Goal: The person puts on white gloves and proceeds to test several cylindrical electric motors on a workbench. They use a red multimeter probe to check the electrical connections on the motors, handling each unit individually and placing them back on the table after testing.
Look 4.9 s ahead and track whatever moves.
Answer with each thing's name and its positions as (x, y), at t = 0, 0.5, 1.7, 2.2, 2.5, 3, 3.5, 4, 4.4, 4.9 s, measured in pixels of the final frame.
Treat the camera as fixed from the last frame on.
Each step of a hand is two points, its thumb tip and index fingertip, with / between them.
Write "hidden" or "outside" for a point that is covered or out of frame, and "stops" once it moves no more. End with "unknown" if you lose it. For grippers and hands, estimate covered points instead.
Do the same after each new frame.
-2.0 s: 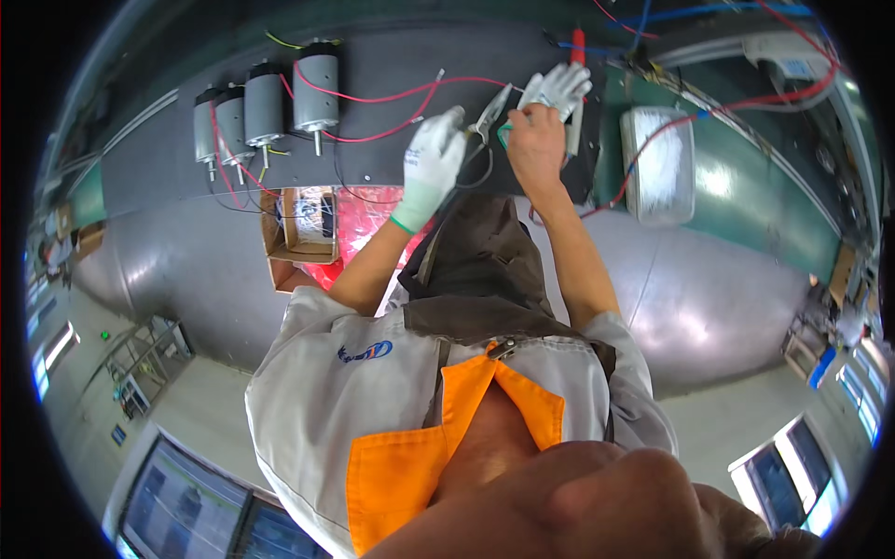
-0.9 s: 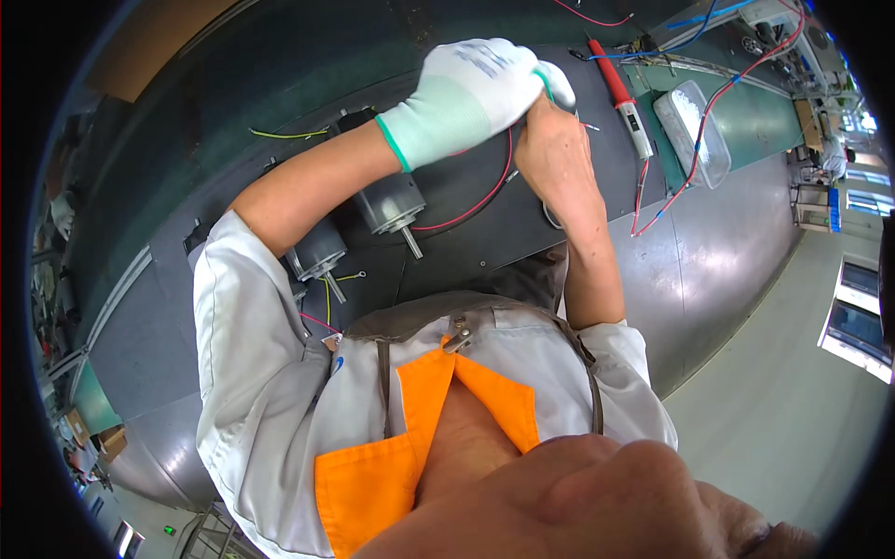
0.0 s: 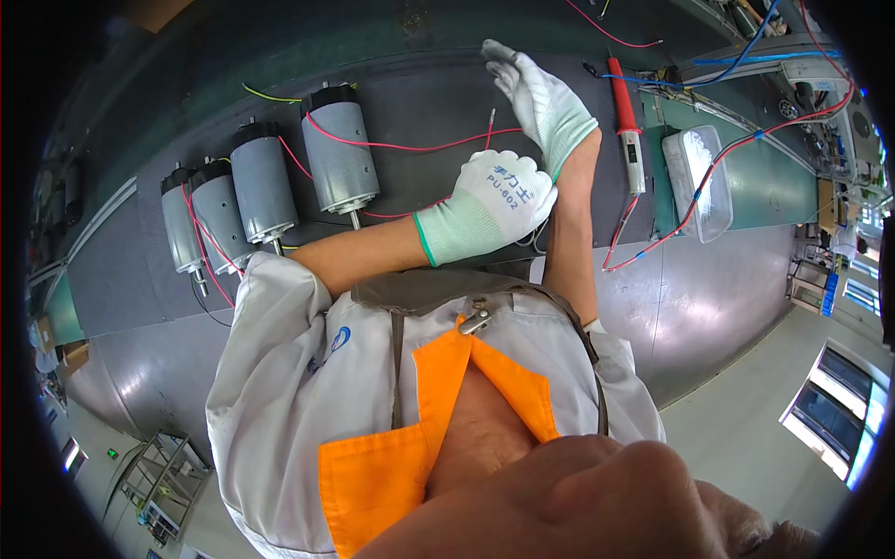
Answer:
white work glove with green cuff: (548, 109) (547, 107) (540, 110) (555, 126) (546, 138) (547, 132) (557, 110) (544, 106) (544, 111) (564, 122)
left hand: (543, 198)/(528, 197) (543, 207)/(528, 203) (549, 213)/(533, 206) (490, 114)/(488, 115) (471, 112)/(480, 114) (466, 103)/(471, 97) (546, 197)/(529, 175) (531, 211)/(512, 206) (528, 153)/(512, 151) (535, 168)/(512, 156)
right hand: (517, 57)/(493, 46) (534, 49)/(499, 39) (541, 56)/(497, 42) (568, 73)/(510, 62) (545, 86)/(489, 77) (582, 85)/(520, 49) (569, 65)/(539, 38) (555, 57)/(529, 25) (531, 71)/(507, 61) (569, 78)/(539, 55)

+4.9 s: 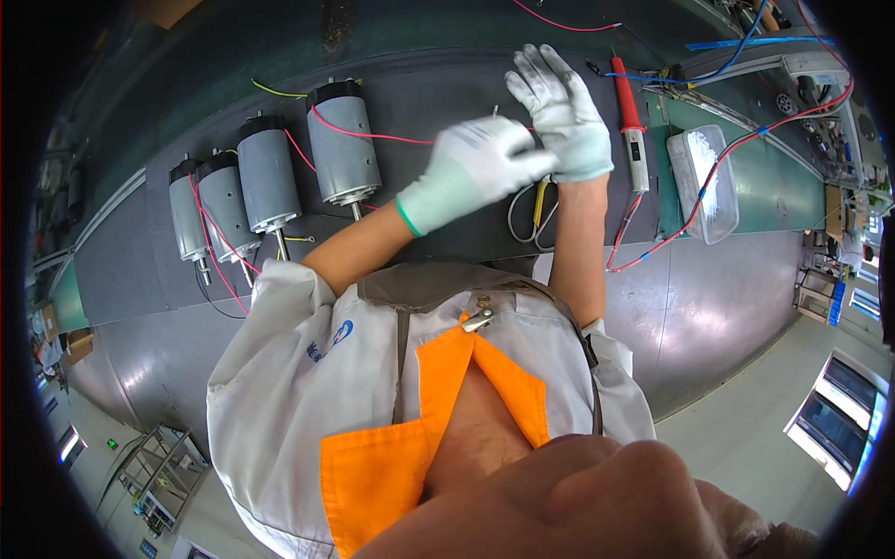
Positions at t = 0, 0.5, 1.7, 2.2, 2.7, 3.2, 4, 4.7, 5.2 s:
white work glove with green cuff: (566, 117) (561, 139) (558, 156) (553, 148) (551, 127) (548, 124) (540, 123) (548, 121) (550, 110)
left hand: (536, 162)/(514, 151) (487, 97)/(487, 112) (474, 110)/(474, 117) (470, 98)/(474, 104) (470, 91)/(475, 93) (527, 194)/(531, 174) (515, 113)/(504, 110) (517, 92)/(506, 87) (532, 122)/(511, 126)
right hand: (571, 74)/(541, 51) (569, 93)/(523, 73) (583, 120)/(537, 79) (577, 112)/(519, 74) (602, 94)/(546, 45) (568, 84)/(538, 56) (519, 87)/(501, 76) (558, 127)/(548, 100) (569, 109)/(545, 77)

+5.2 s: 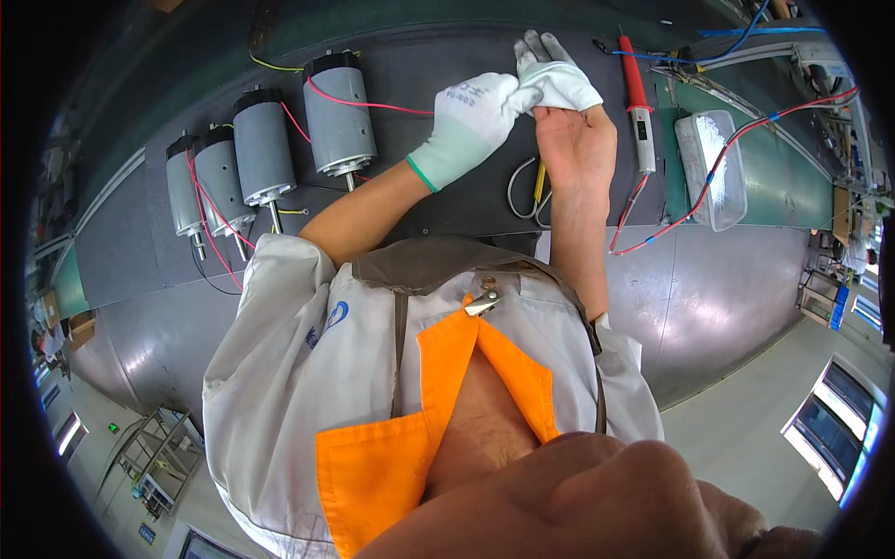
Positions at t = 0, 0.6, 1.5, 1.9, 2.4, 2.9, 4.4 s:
white work glove with green cuff: (554, 82) (546, 118) (530, 100) (524, 78) (514, 69) (525, 65) (513, 73)
left hand: (535, 95)/(514, 99) (508, 127)/(491, 117) (495, 82)/(483, 79) (491, 112)/(477, 98) (478, 128)/(477, 119) (482, 102)/(480, 82) (499, 145)/(491, 146)
right hand: (573, 82)/(549, 49) (575, 118)/(542, 100) (562, 110)/(536, 102) (562, 90)/(535, 78) (554, 81)/(526, 63) (566, 84)/(534, 61) (556, 77)/(536, 60)

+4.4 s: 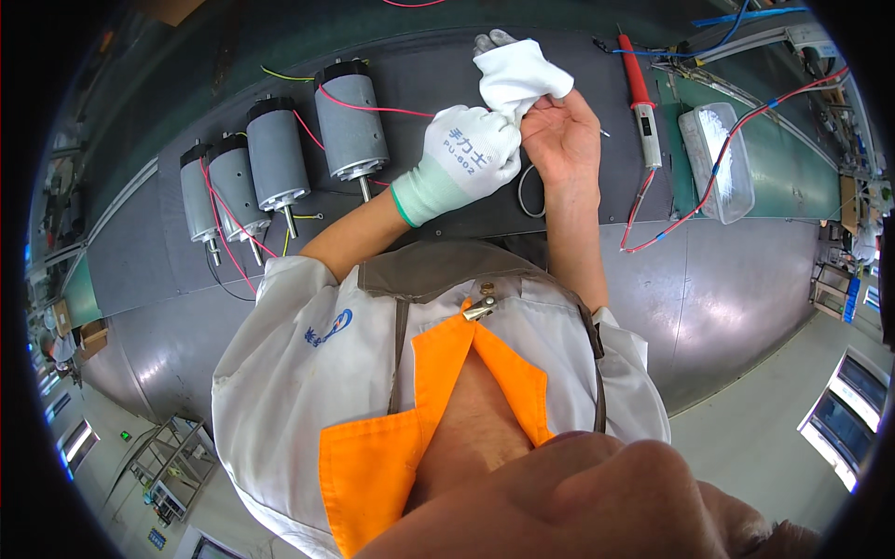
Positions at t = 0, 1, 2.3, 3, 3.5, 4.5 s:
white work glove with green cuff: (517, 75) (505, 89) (529, 95) (512, 90) (489, 85) (517, 84)
left hand: (507, 146)/(499, 147) (471, 90)/(490, 62) (499, 89)/(524, 44) (476, 88)/(478, 75) (532, 131)/(537, 121) (490, 98)/(499, 64)
right hand: (559, 78)/(539, 62) (521, 96)/(504, 107) (514, 104)/(521, 95) (526, 99)/(520, 80) (497, 116)/(494, 87) (537, 116)/(524, 75)

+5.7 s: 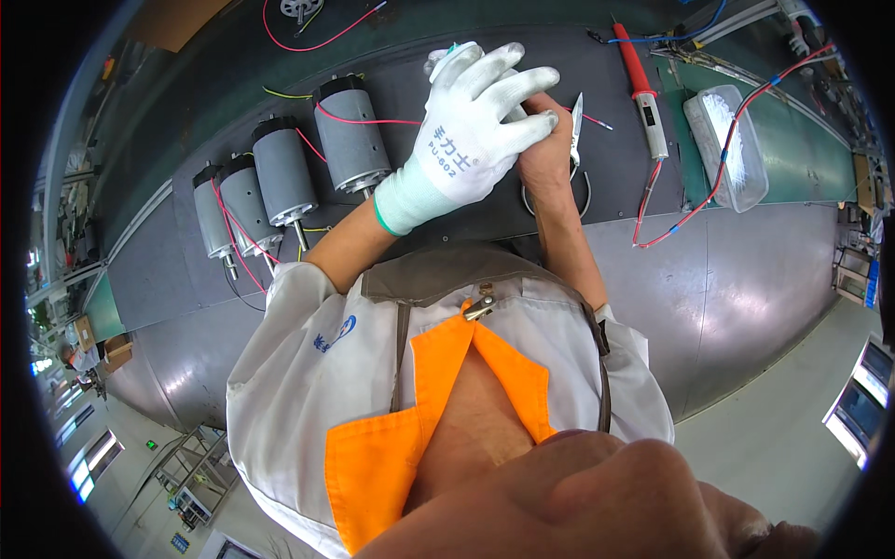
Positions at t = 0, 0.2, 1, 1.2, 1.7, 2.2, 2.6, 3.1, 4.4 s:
white work glove with green cuff: (459, 61) (518, 102) (500, 90) (503, 90) (521, 108) (505, 93) (508, 89) (509, 90) (513, 101)
left hand: (512, 140)/(550, 119) (507, 126)/(550, 100) (465, 110)/(481, 57) (463, 113)/(476, 60) (492, 115)/(514, 85) (463, 99)/(481, 61) (436, 93)/(439, 64) (483, 98)/(464, 73) (479, 138)/(475, 126)
right hand: (501, 107)/(493, 83) (517, 117)/(502, 79) (526, 103)/(505, 74) (529, 105)/(510, 77) (510, 108)/(504, 77) (516, 105)/(511, 79) (542, 101)/(534, 77) (526, 115)/(530, 83) (544, 100)/(532, 80)

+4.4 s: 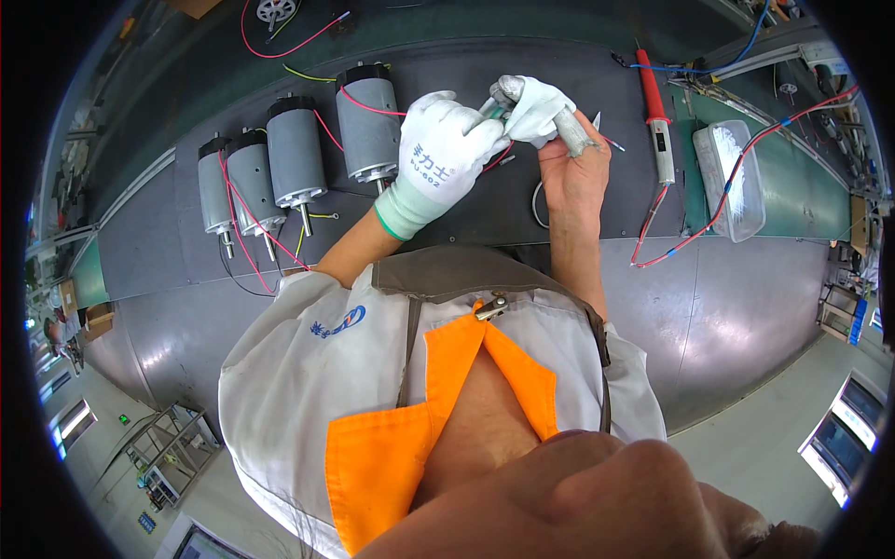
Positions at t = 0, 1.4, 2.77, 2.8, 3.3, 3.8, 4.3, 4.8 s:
white work glove with green cuff: (536, 110) (526, 98) (570, 93) (574, 94) (602, 61) (570, 65) (562, 67) (557, 58)
left hand: (498, 142)/(498, 130) (541, 185)/(540, 173) (559, 204)/(565, 191) (560, 211)/(566, 200) (588, 191)/(590, 181) (558, 103)/(551, 78) (534, 79)/(551, 74) (533, 65)/(550, 50)
right hand: (565, 113)/(556, 92) (498, 72)/(500, 30) (601, 39)/(593, 4) (598, 39)/(591, 3) (568, 13)/outside (538, 62)/(540, 57) (526, 66)/(533, 59) (510, 64)/(516, 61)

